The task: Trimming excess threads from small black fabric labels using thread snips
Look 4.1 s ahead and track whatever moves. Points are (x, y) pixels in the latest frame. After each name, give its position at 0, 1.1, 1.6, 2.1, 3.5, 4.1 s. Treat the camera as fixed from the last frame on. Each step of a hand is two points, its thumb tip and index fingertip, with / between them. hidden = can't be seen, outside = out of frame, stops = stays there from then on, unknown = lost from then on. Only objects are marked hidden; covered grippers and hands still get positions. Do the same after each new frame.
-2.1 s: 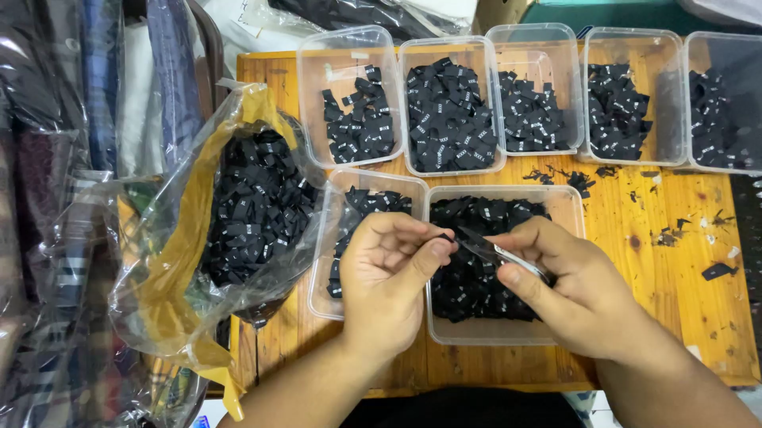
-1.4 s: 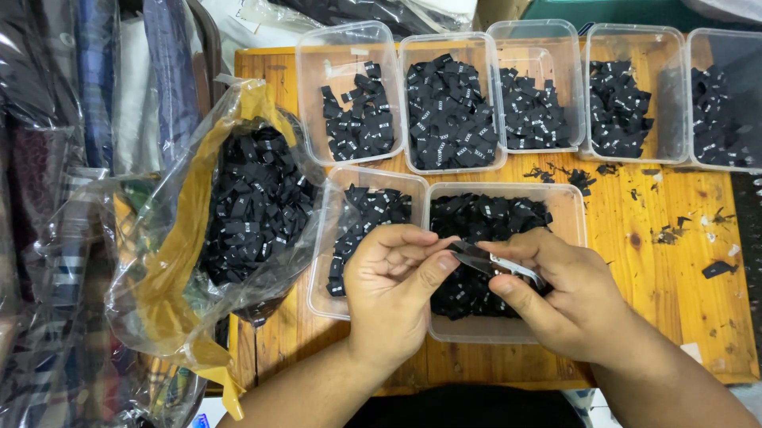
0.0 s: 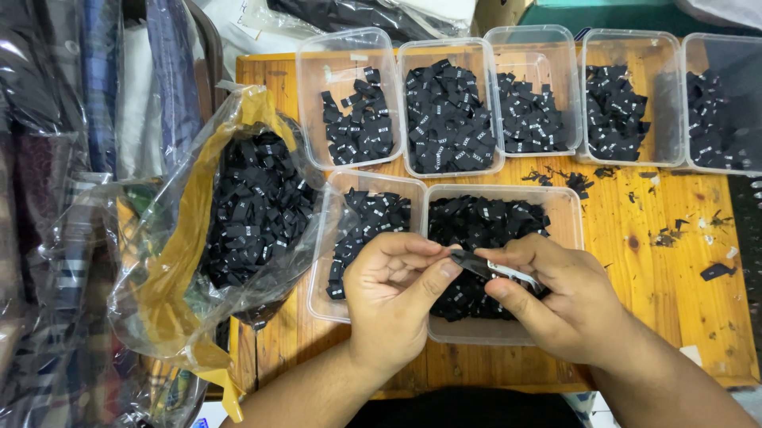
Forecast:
metal thread snips: (495, 269) (524, 211) (534, 205) (542, 197) (553, 268) (514, 248)
small black fabric label: (455, 253) (451, 236) (439, 245) hidden (480, 259) (459, 251)
left hand: (452, 264)/(435, 251) (442, 248)/(441, 222) (410, 244)/(440, 216) (499, 298)/(503, 271) (473, 263)/(475, 255) (452, 259)/(452, 247)
right hand: (495, 287)/(487, 256) (540, 233)/(530, 221) (548, 222)/(527, 209) (554, 216)/(541, 198) (490, 274)/(538, 278) (526, 260)/(510, 241)

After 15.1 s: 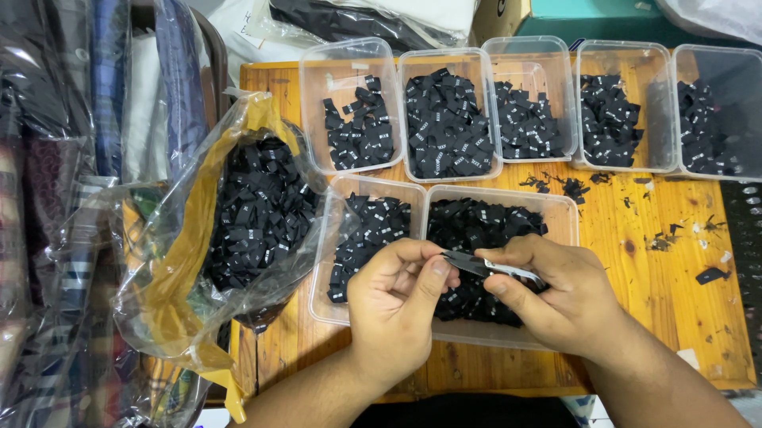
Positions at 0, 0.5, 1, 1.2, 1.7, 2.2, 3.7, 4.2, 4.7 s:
metal thread snips: (491, 267) (494, 265) (494, 266) (498, 265) (496, 267) (496, 267) (510, 257) (522, 230) (528, 255)
small black fabric label: (446, 257) (450, 257) (451, 257) (451, 256) (454, 259) (454, 260) (462, 261) (472, 262) (489, 235)
left hand: (442, 262)/(444, 257) (444, 264)/(449, 260) (445, 263)/(451, 258) (444, 264)/(450, 259) (448, 264)/(451, 262) (449, 266)/(449, 260) (455, 269)/(463, 259) (442, 274)/(467, 255) (471, 298)/(486, 245)
right hand: (492, 283)/(486, 256) (496, 281)/(490, 257) (496, 281)/(488, 256) (502, 276)/(493, 254) (498, 282)/(491, 259) (497, 284)/(491, 258) (512, 269)/(503, 247) (530, 245)/(521, 231) (505, 272)/(501, 249)

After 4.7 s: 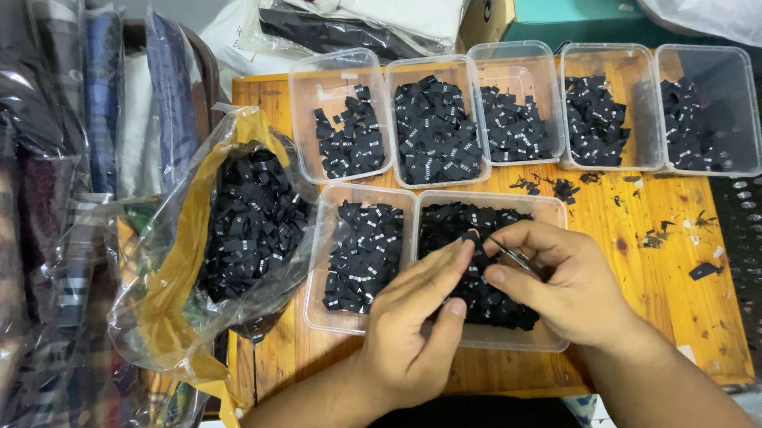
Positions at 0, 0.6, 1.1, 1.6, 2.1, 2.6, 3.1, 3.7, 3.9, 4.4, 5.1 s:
metal thread snips: (514, 256) (503, 271) (484, 259) (482, 264) (480, 270) (482, 276) stops
small black fabric label: (470, 238) (467, 273) (436, 250) (435, 253) (432, 262) (436, 266) stops
left hand: (455, 300)/(468, 248) (461, 280)/(462, 271) (430, 263)/(432, 240) (431, 263)/(432, 240) (428, 270)/(431, 265) (432, 274)/(435, 269) (435, 276)/(435, 271) (436, 279)/(434, 270) (436, 278)/(436, 272) (430, 277)/(433, 272) (430, 274)/(432, 269)
right hand: (493, 273)/(488, 251) (483, 290)/(479, 270) (490, 276)/(472, 247) (484, 279)/(475, 258) (484, 284)/(474, 264) (483, 289)/(475, 267) stops

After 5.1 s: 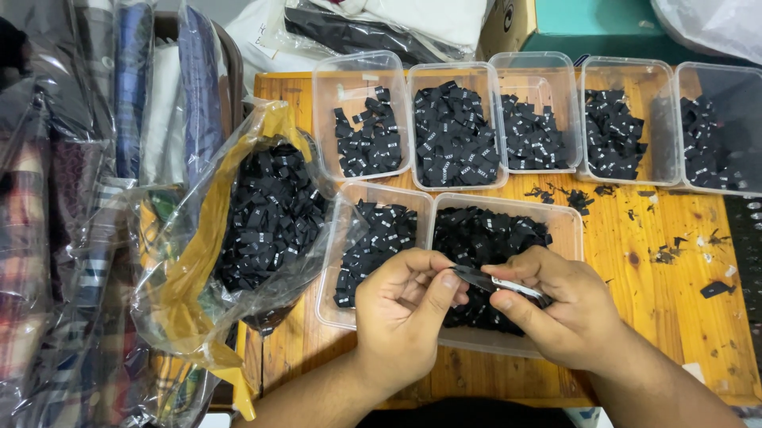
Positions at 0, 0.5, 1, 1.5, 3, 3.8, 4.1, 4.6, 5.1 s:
metal thread snips: (498, 283) (497, 285) (498, 284) (498, 285) (498, 287) (508, 278) (509, 273) (524, 274) (555, 231)
small black fabric label: (456, 270) (458, 273) (458, 271) (459, 274) (461, 276) (464, 270) (471, 273) (486, 292) hidden
left hand: (451, 275)/(453, 270) (456, 279)/(456, 273) (456, 279)/(456, 273) (456, 282)/(456, 274) (460, 284)/(458, 281) (458, 278)/(460, 276) (465, 285)/(467, 271) (488, 301)/(486, 253) (478, 287)/(483, 258)
right hand: (499, 298)/(493, 274) (499, 301)/(494, 275) (500, 299)/(496, 276) (498, 301)/(496, 278) (499, 302)/(494, 276) (512, 294)/(501, 271) (514, 286)/(500, 265) (501, 288)/(500, 286) (531, 255)/(532, 256)

